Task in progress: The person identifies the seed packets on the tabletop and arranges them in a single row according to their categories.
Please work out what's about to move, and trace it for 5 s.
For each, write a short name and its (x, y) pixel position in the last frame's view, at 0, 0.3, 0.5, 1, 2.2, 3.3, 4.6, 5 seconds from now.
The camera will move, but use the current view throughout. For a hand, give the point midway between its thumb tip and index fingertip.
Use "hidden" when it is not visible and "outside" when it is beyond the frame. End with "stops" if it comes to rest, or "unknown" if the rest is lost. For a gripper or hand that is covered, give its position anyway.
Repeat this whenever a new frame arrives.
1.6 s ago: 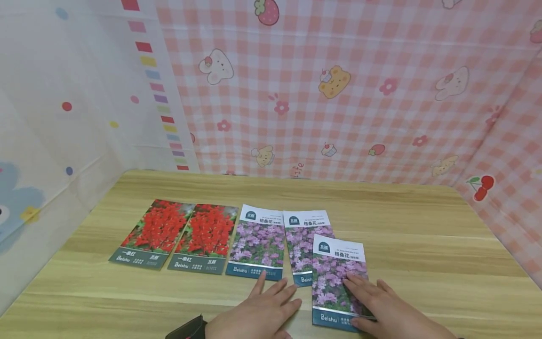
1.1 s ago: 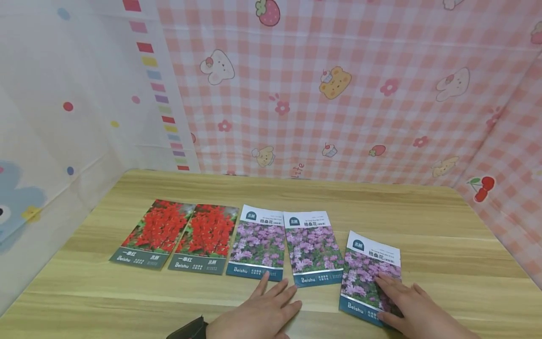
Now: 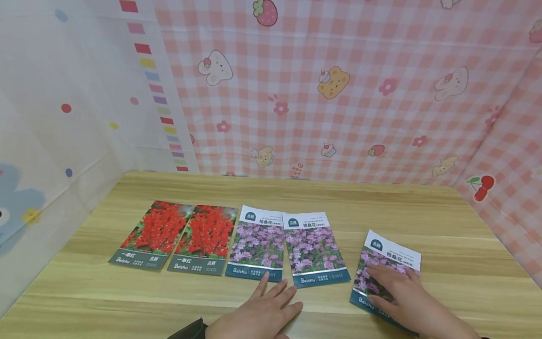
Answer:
right hand: (360, 280) (344, 281) (337, 283) (331, 289) (326, 297) (343, 287) (400, 274) (401, 278)

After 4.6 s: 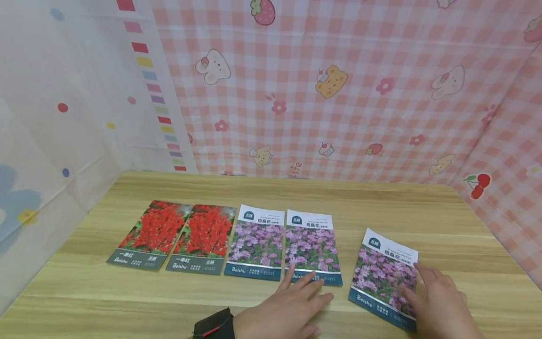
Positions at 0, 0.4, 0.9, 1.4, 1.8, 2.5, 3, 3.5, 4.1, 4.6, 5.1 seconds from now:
purple flower seed packet: (385, 276) (385, 275) (386, 275) (381, 275) (380, 275) (380, 273) (366, 272) (353, 281) (346, 281) (345, 280) (347, 274)
left hand: (324, 307) (326, 305) (330, 303) (328, 306) (327, 309) (327, 307) (329, 296) (320, 287) (312, 283) (311, 282) (313, 278)
right hand: (398, 272) (399, 276) (392, 277) (395, 279) (395, 283) (405, 282) (389, 281) (378, 288) (371, 291) (370, 291) (374, 287)

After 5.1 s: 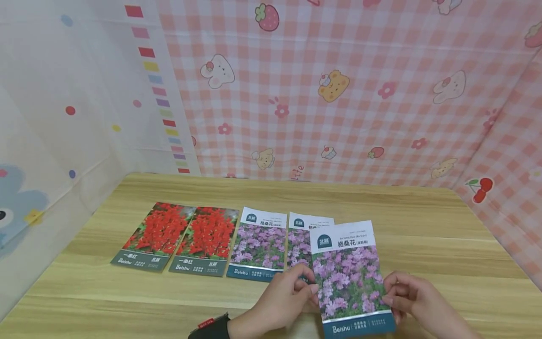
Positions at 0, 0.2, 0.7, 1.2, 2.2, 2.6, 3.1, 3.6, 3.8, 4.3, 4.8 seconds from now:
purple flower seed packet: (350, 276) (356, 263) (368, 244) (372, 250) (369, 253) stops
left hand: (315, 280) (316, 281) (324, 286) (335, 295) (347, 315) (349, 315) (351, 317) unknown
right hand: (377, 290) (382, 280) (393, 260) (395, 261) (397, 268) stops

